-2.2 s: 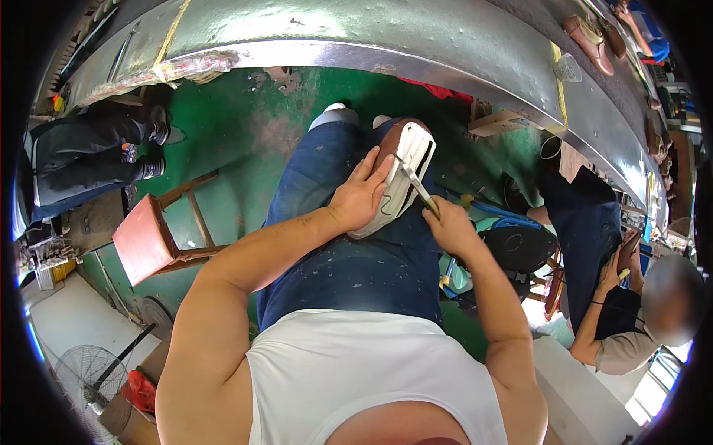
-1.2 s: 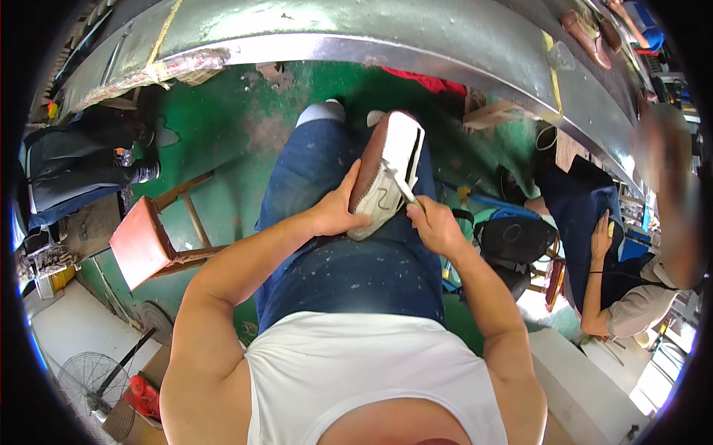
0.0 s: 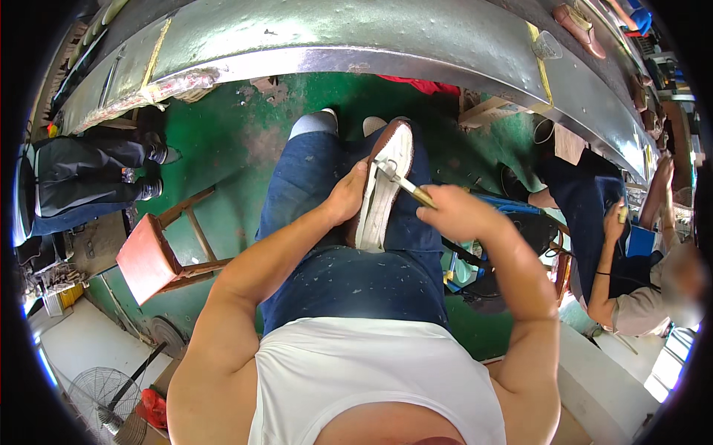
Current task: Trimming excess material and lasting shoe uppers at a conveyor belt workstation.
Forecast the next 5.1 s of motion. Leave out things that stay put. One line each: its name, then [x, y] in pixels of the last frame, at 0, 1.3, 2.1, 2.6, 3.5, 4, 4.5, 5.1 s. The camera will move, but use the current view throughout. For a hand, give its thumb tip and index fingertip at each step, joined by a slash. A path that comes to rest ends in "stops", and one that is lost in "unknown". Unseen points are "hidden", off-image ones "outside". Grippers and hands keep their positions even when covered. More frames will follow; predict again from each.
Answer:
metal lasting pliers: [408, 186] [421, 192] [403, 219] [386, 213] [394, 249] [409, 213] [411, 202] outside
brown leather shoe on a last: [380, 187] [375, 184] [373, 185] [370, 190] [380, 185] [376, 185] [376, 185] outside
left hand: [362, 161]/[378, 157] [381, 154]/[381, 152] [388, 165]/[389, 157] [379, 172]/[380, 161] [378, 194]/[367, 154] [371, 222]/[349, 178] [382, 190]/[367, 156] outside
right hand: [420, 210]/[428, 203] [426, 203]/[416, 215] [419, 241]/[416, 221] [407, 221]/[411, 211] [415, 262]/[414, 248] [418, 249]/[419, 247] [415, 217]/[414, 225] outside

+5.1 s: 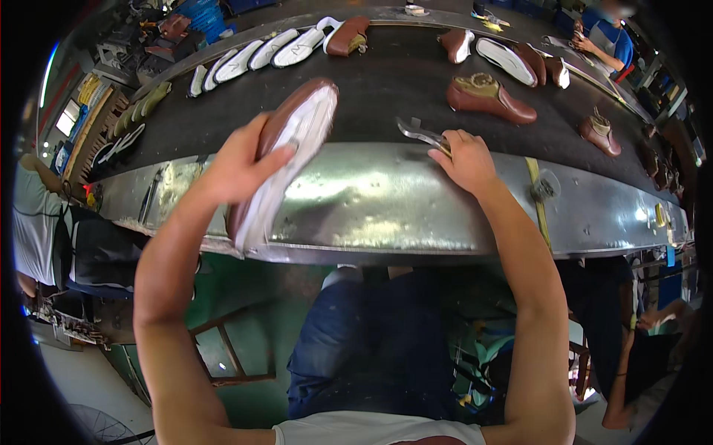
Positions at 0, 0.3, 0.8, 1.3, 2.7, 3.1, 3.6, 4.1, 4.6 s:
metal lasting pliers: [429, 138] [424, 123] [421, 129] [415, 132] [416, 331] [400, 337] [366, 305] [373, 361] [359, 347]
brown leather shoe on a last: [283, 161] [254, 93] [266, 110] [266, 110] [266, 110] [266, 110] [266, 110] hidden hidden
brown leather shoe on a last: [346, 37] [346, 37] [346, 37] [354, 34] [378, 339] [358, 354] [344, 369] [325, 365] [330, 359]
left hand: [289, 152]/[284, 124] [282, 103]/[284, 76] [330, 43]/[324, 53] [344, 32]/[340, 43] [384, 353]/[352, 291] [365, 336]/[352, 288] [346, 345]/[330, 299] [323, 335]/[318, 307] [327, 327]/[327, 301]
right hand: [433, 155]/[446, 142] [430, 137]/[442, 126] [430, 144]/[442, 129] [425, 147]/[436, 130] [384, 367]/[400, 331] [378, 368]/[392, 339] [346, 338]/[363, 305] [371, 382]/[366, 372] [353, 365]/[357, 367]

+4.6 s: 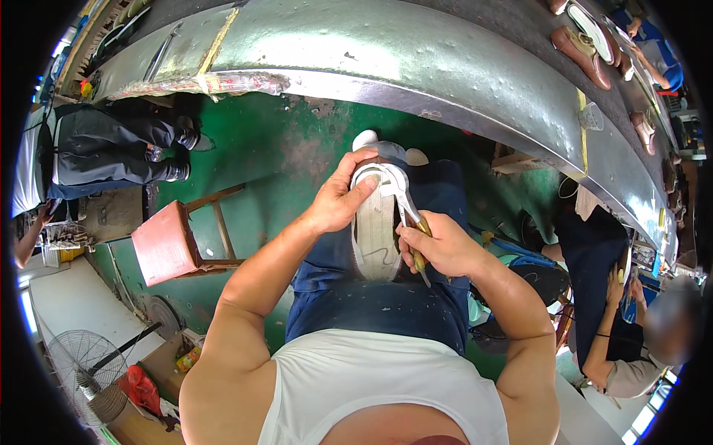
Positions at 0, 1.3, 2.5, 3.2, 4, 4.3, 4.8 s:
metal lasting pliers: [409, 211] [465, 221] [459, 226] [497, 190] [478, 163] [471, 166] [473, 242]
brown leather shoe on a last: [377, 220] [423, 253] [419, 227] stops
left hand: [375, 182]/[379, 154] [411, 281]/[422, 235] [401, 220]/[415, 215] [458, 201]/[448, 164] [450, 196]/[448, 174] [449, 202]/[451, 178] [404, 226]/[414, 199]
right hand: [401, 231]/[401, 237] [444, 243]/[445, 221] [435, 232]/[440, 219] [467, 205]/[482, 192] [464, 178]/[461, 171] [459, 185]/[459, 176] [464, 255]/[462, 246]

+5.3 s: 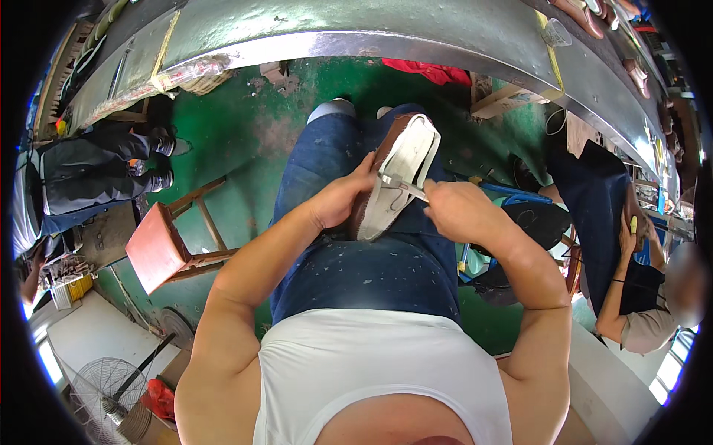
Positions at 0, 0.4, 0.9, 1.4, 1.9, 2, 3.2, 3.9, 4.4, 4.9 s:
metal lasting pliers: [408, 188] [408, 175] [414, 143] [399, 180] [448, 192] [448, 192] [420, 175] [407, 176] [441, 161] [419, 197]
brown leather shoe on a last: [394, 176] [389, 170] [391, 171] [392, 167] [388, 133] [392, 138] [395, 174] stops
left hand: [377, 182]/[376, 156] [364, 155]/[367, 147] [391, 177]/[396, 142] [376, 202]/[361, 161] [392, 136]/[380, 66] [416, 117]/[399, 65] [385, 159]/[374, 167] [391, 143]/[393, 136] [408, 150]/[398, 142] [413, 149]/[407, 145]
right hand: [428, 209]/[428, 185] [417, 202]/[424, 188] [417, 158]/[429, 159] [408, 203]/[419, 202] [437, 215]/[436, 200] [438, 214]/[436, 199] [434, 199]/[440, 196] [401, 200]/[406, 204] [439, 172]/[435, 188] [436, 221]/[435, 206]

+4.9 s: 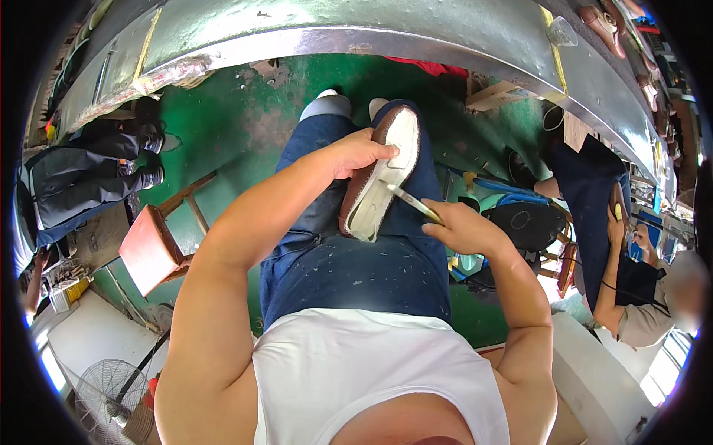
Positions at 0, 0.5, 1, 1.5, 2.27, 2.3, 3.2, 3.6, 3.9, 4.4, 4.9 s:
metal lasting pliers: [410, 200] [399, 196] [402, 212] [393, 212] [385, 229] [385, 229] [398, 196] [430, 176] [422, 213] [402, 224] [402, 224]
brown leather shoe on a last: [381, 172] [378, 171] [388, 178] [383, 176] [385, 181] [385, 182] [402, 188] [385, 175] [380, 110] [358, 71] [352, 79]
left hand: [404, 151]/[398, 145] [395, 150]/[387, 140] [396, 175]/[386, 140] [393, 171]/[380, 137] [383, 189]/[370, 144] [382, 189]/[371, 143] [371, 233]/[357, 160] [387, 149]/[377, 139] [316, 54]/[391, 61] [313, 50]/[378, 45] [319, 56]/[386, 56]
right hand: [428, 226]/[427, 209] [406, 216]/[412, 208] [423, 235]/[427, 218] [404, 229]/[406, 219] [402, 246]/[407, 240] [403, 246]/[407, 240] [407, 213]/[419, 210] [430, 184]/[425, 198] [419, 226]/[430, 223] [416, 176]/[427, 142] [396, 159]/[384, 151]

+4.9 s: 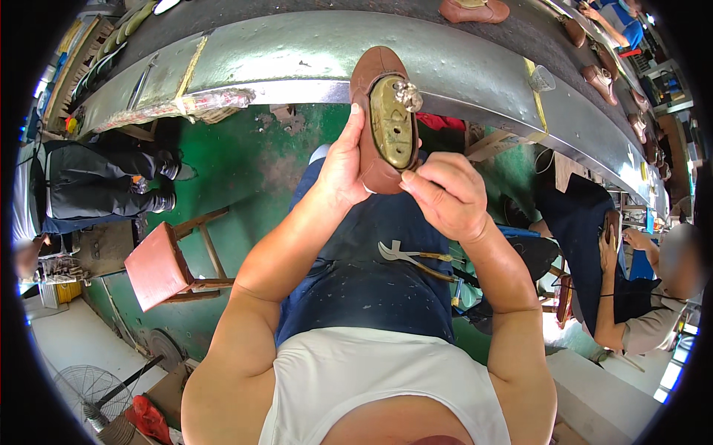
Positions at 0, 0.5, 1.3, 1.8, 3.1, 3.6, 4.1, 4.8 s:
metal lasting pliers: [412, 258] [412, 258] [412, 258] [412, 258] [412, 258] [423, 255] outside [488, 9]
brown leather shoe on a last: [385, 120] [384, 119] [386, 209] [395, 204] outside outside outside outside
left hand: [354, 103]/[403, 107] [352, 106]/[398, 108] [370, 180]/[375, 187] [382, 181]/[396, 190] [298, 197]/[290, 196] [281, 219]/[266, 224] [382, 55]/[376, 33] [467, 23]/[469, 13]
right hand: [411, 184]/[405, 174] [428, 131]/[428, 109] [401, 185]/[374, 191] [409, 188]/[387, 190] [422, 137]/[427, 121] [438, 278]/[438, 259] [470, 19]/[483, 8] [476, 17]/[489, 17]

